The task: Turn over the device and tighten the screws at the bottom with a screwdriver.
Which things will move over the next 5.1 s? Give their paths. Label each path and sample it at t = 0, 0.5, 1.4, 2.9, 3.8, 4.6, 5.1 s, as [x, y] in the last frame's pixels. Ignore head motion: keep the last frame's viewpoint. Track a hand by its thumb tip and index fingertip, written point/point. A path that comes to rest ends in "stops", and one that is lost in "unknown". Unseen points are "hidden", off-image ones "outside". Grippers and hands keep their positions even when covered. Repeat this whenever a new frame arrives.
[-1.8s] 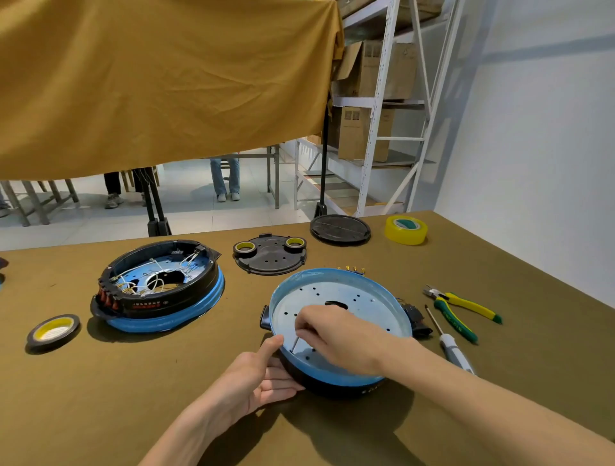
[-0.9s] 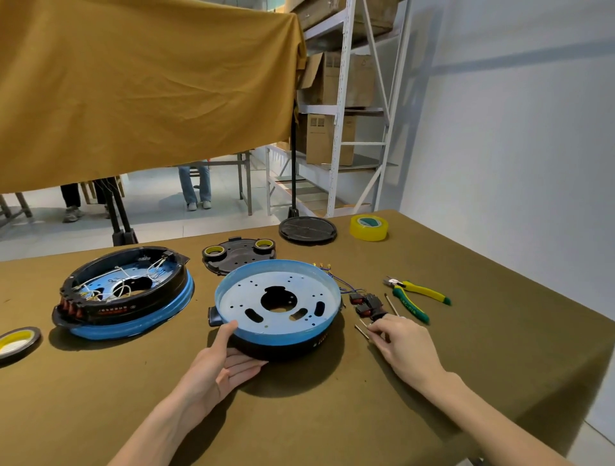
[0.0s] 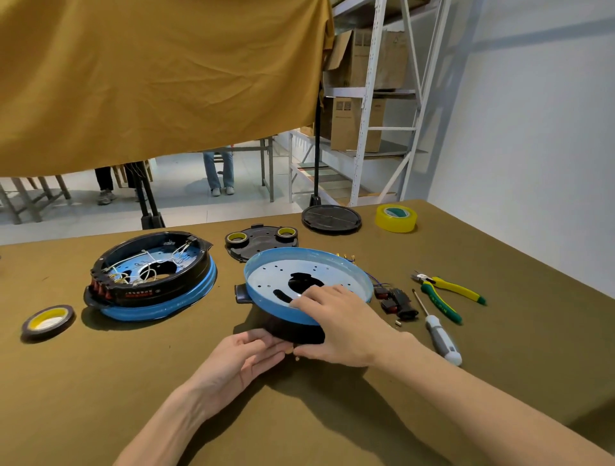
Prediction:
round blue and black device base: [307, 290] [307, 288] [307, 295] [318, 308] [297, 302] stops
gray and white screwdriver: [434, 325] [434, 325] [434, 325] [399, 281] [359, 248] [330, 255] [335, 254]
small metal nut: hidden hidden [295, 320] [408, 329] stops
left hand: [273, 345]/[281, 335] [271, 334]/[277, 326] [292, 329]/[295, 316] [306, 325]/[298, 340] [332, 353]/[318, 349] [330, 355]/[332, 333] [323, 363]/[327, 346]
right hand: [293, 346]/[289, 302] [297, 329]/[302, 306] [298, 318]/[298, 321] [386, 277]/[385, 272] [366, 229]/[365, 228] [330, 242]/[328, 239] [327, 243]/[327, 237]

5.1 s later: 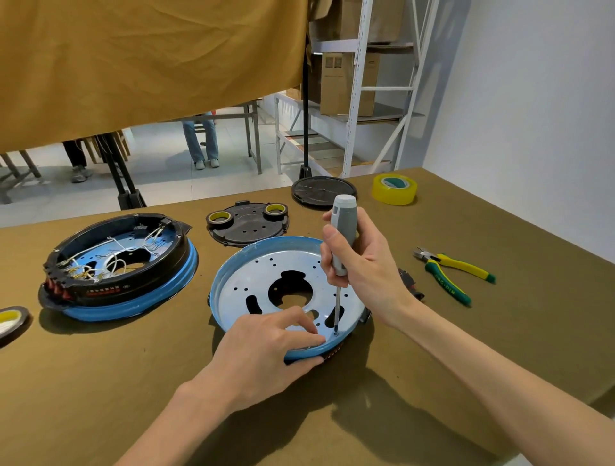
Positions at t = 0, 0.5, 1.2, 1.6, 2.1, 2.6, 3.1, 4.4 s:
round blue and black device base: [290, 297] [290, 295] [278, 288] [300, 245] [315, 240] [333, 306] [311, 317] [328, 334]
gray and white screwdriver: [341, 259] [403, 202] [338, 298] [353, 232] [400, 225] [307, 247] [331, 261] [247, 271]
left hand: [322, 365]/[326, 345] [309, 347]/[301, 331] [286, 334]/[253, 310] [309, 291]/[305, 272] [333, 270]/[311, 245] [259, 283]/[264, 274] [250, 318]/[248, 319] [253, 334]/[258, 351]
right hand: [323, 228]/[323, 220] [363, 179]/[364, 182] [309, 310]/[317, 297] [313, 238]/[322, 233] [344, 218]/[357, 211] [277, 253]/[308, 267] [290, 215]/[298, 238] [271, 190]/[246, 241]

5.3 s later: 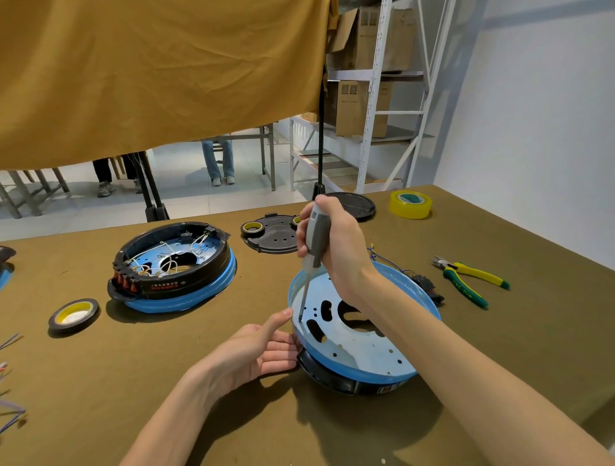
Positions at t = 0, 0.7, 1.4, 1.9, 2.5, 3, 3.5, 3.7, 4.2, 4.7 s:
gray and white screwdriver: [311, 257] [317, 258] [301, 265] stops
right hand: [312, 202]/[300, 224] [292, 218]/[322, 218] [281, 249]/[301, 243] [305, 259]/[283, 237] [272, 247]/[300, 230] [287, 248]/[301, 237] [292, 257]/[294, 246] [273, 252]/[293, 239] [268, 242]/[300, 230] [275, 240]/[296, 225]

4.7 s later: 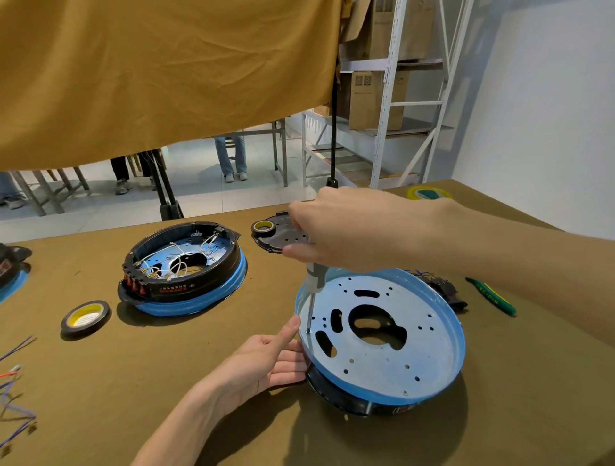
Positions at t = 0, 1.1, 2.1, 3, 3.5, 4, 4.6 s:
round blue and black device base: [379, 336] [378, 337] [379, 337] [379, 338] [379, 338] [379, 338] [335, 308]
gray and white screwdriver: [316, 274] [317, 277] [309, 272] [311, 281] [309, 276] [318, 270] [418, 265]
left hand: [305, 324]/[305, 351] [305, 326]/[306, 351] [308, 328]/[306, 353] [307, 327]/[306, 352] [305, 328]/[306, 353] [305, 324]/[305, 348] [277, 310]/[276, 335]
right hand: [283, 247]/[307, 229] [284, 265]/[315, 237] [317, 267]/[292, 252] [273, 266]/[293, 236] [286, 266]/[281, 251] [310, 275]/[296, 249] [422, 260]/[420, 267]

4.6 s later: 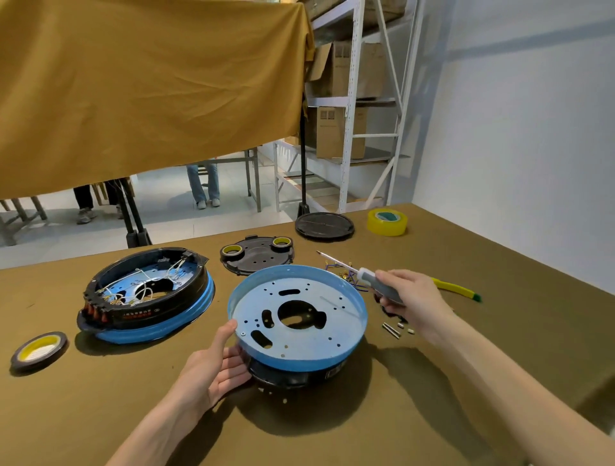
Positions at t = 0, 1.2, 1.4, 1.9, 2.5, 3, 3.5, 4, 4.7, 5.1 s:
round blue and black device base: [298, 323] [296, 324] [298, 324] [302, 324] [308, 324] [309, 325] [310, 329] [308, 330] [301, 325] [302, 325]
gray and white screwdriver: [368, 278] [376, 329] [376, 332] [373, 340] stops
long silver screw: [242, 334] [243, 335] [247, 338] hidden hidden hidden hidden [262, 311] [391, 311] hidden
right hand: [374, 274]/[373, 280] [370, 332]/[379, 312] [359, 304]/[358, 296] [240, 331]/[238, 329] [248, 338]/[248, 334] [252, 337]/[247, 333] [244, 327]/[251, 325] [272, 300]/[272, 303] [394, 296]/[390, 302] [381, 307]/[376, 302]

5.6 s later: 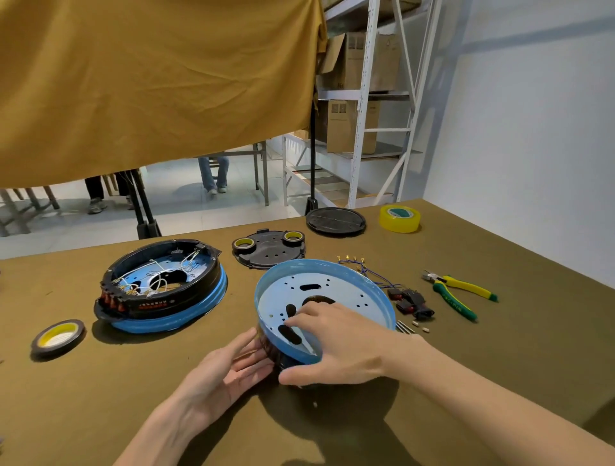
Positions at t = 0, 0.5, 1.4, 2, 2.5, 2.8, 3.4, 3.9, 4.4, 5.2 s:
round blue and black device base: [325, 314] [327, 306] [311, 324] [311, 324] [311, 324] [311, 324] [302, 330] [289, 321] [300, 300] [319, 256]
gray and white screwdriver: [394, 338] [394, 338] [394, 338] [394, 338] [394, 338] [397, 325] [383, 276] [353, 308] [349, 319] [355, 222]
small metal nut: hidden hidden [275, 331] [393, 294] hidden hidden hidden hidden hidden [424, 328]
left hand: [262, 336]/[266, 347] [268, 346]/[277, 340] [273, 341]/[275, 329] [271, 339]/[286, 348] [272, 340]/[286, 350] [294, 359]/[283, 363] [325, 388]/[300, 377] [304, 371]/[290, 366] [235, 328]/[236, 352] [324, 310]/[325, 269]
right hand: [282, 372]/[285, 318] [294, 353]/[294, 319] [273, 335]/[271, 321] [396, 294]/[394, 293] [384, 321]/[390, 320] [393, 322]/[396, 312] [384, 238]/[384, 242] [333, 331]/[341, 313] [320, 326]/[329, 315] [331, 236]/[334, 229]

